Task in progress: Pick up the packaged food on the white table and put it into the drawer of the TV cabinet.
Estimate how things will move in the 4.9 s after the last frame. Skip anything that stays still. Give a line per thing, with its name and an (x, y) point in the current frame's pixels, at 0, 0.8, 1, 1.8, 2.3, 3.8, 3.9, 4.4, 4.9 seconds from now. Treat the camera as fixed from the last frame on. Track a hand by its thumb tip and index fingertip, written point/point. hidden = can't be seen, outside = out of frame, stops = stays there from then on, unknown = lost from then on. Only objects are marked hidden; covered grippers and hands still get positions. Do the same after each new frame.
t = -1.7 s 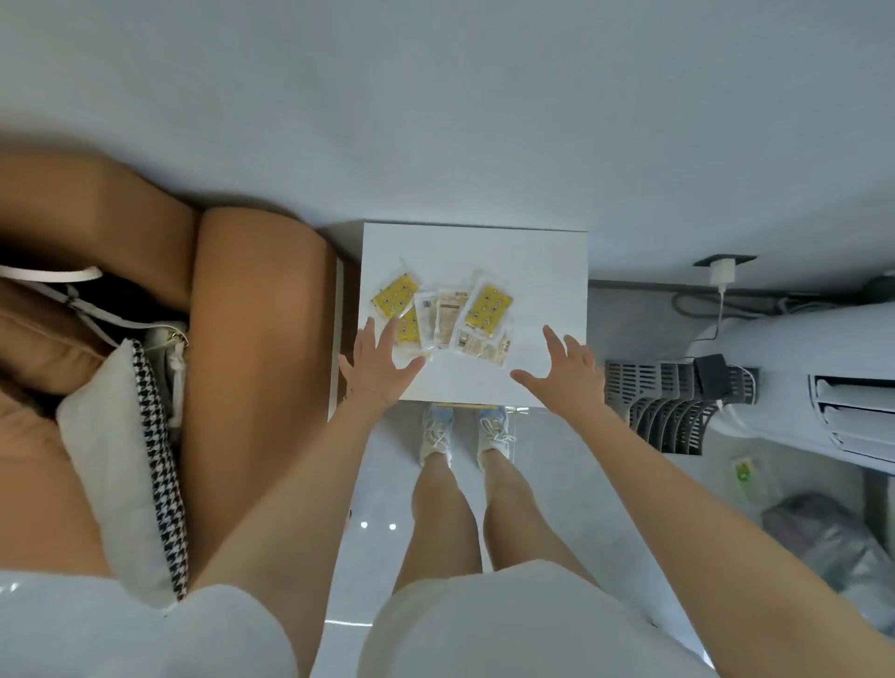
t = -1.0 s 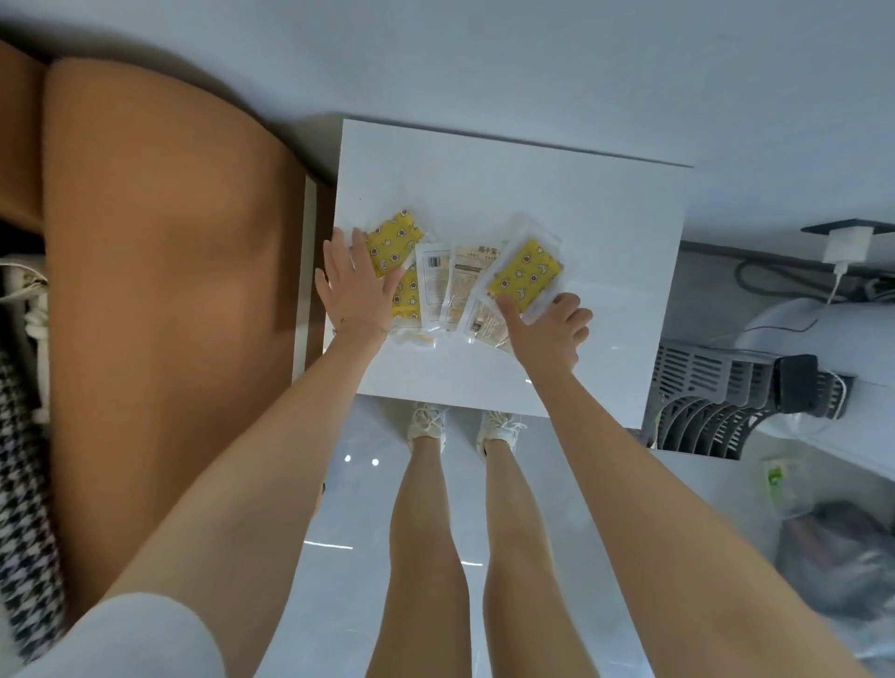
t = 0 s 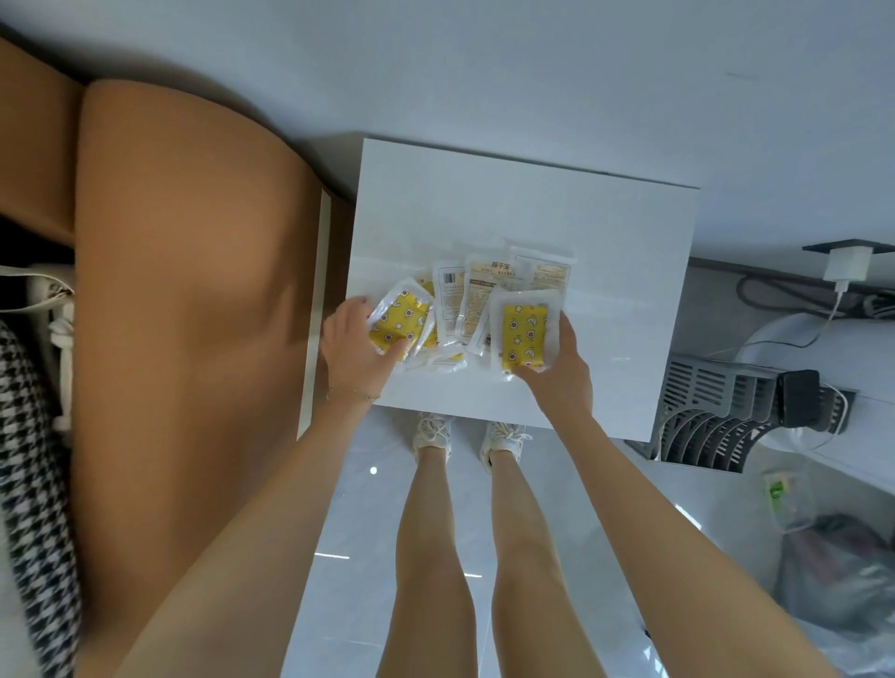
bunch of yellow snack packets: (401, 320) (396, 323) (368, 333) outside outside outside outside outside outside
bunch of yellow snack packets: (524, 335) (505, 337) (502, 338) outside outside outside outside outside outside
left hand: (406, 341)/(374, 314) (399, 334)/(384, 327) (374, 348)/(355, 331) outside outside outside outside outside outside
right hand: (513, 362)/(564, 311) (528, 353)/(530, 341) (526, 354)/(527, 339) outside outside outside outside outside outside

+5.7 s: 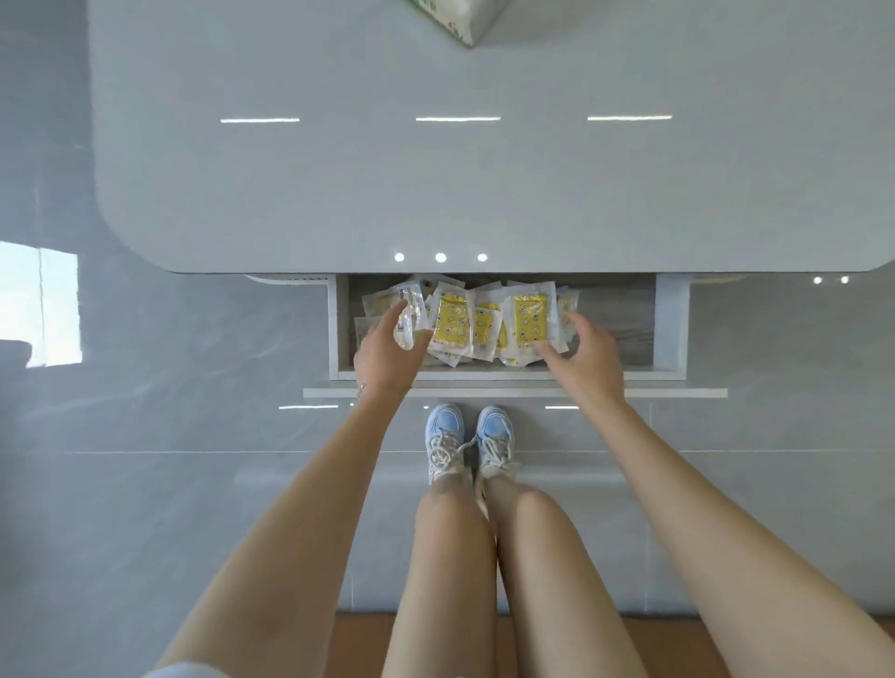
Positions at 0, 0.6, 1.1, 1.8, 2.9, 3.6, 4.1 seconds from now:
left hand: (429, 326)/(404, 299) (202, 562)/(108, 461) outside outside outside outside outside
right hand: (539, 340)/(565, 314) (276, 536)/(285, 393) outside outside outside outside outside

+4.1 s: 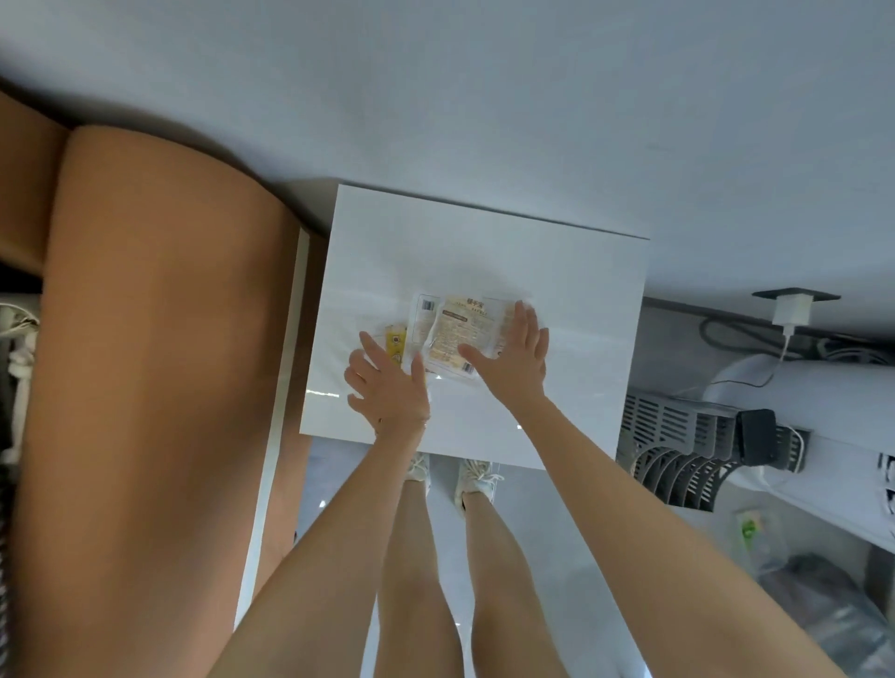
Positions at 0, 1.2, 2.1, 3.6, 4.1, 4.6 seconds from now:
bunch of beige-labelled snack packets: (427, 331) (438, 350) (381, 389) outside outside outside
bunch of beige-labelled snack packets: (464, 333) (524, 349) (495, 394) outside outside outside
left hand: (415, 352)/(360, 337) (439, 356)/(386, 351) (381, 403)/(371, 374) outside outside outside
right hand: (462, 345)/(526, 302) (519, 363)/(534, 364) (493, 413)/(519, 383) outside outside outside

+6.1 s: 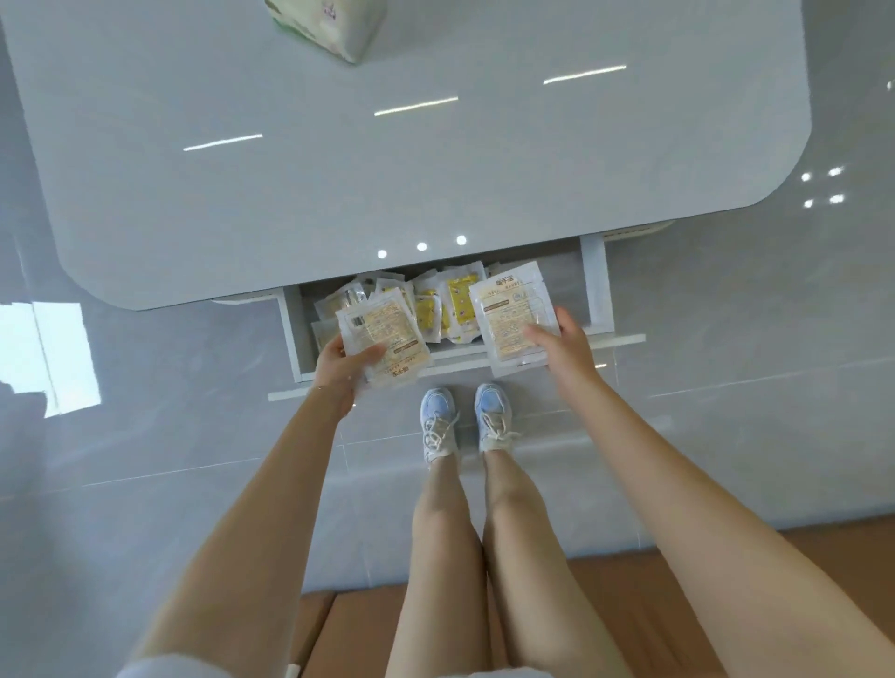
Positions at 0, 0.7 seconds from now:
bunch of beige-labelled snack packets: (385, 337) (409, 303)
bunch of beige-labelled snack packets: (515, 316) (490, 292)
left hand: (387, 352)/(378, 335) (408, 303)/(380, 295)
right hand: (524, 326)/(527, 308) (501, 298)/(510, 295)

